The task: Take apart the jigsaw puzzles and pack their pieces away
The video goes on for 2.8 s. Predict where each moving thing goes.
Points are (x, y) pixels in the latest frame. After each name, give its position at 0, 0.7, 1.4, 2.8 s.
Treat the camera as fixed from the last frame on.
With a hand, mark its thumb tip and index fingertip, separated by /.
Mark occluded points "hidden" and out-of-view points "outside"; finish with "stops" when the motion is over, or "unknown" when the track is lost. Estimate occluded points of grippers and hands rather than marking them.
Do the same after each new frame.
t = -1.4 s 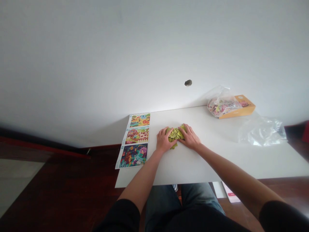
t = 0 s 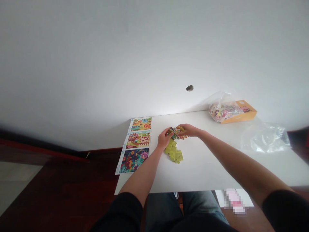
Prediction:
partly joined green-backed jigsaw pieces: (174, 152) (174, 148) (177, 155) (180, 160)
left hand: (172, 133)/(171, 129) (163, 134)/(162, 128) (174, 152)/(171, 148) (172, 159)/(176, 153)
right hand: (178, 135)/(177, 130) (176, 154)/(181, 144) (174, 158)/(181, 155) (189, 160)/(185, 149)

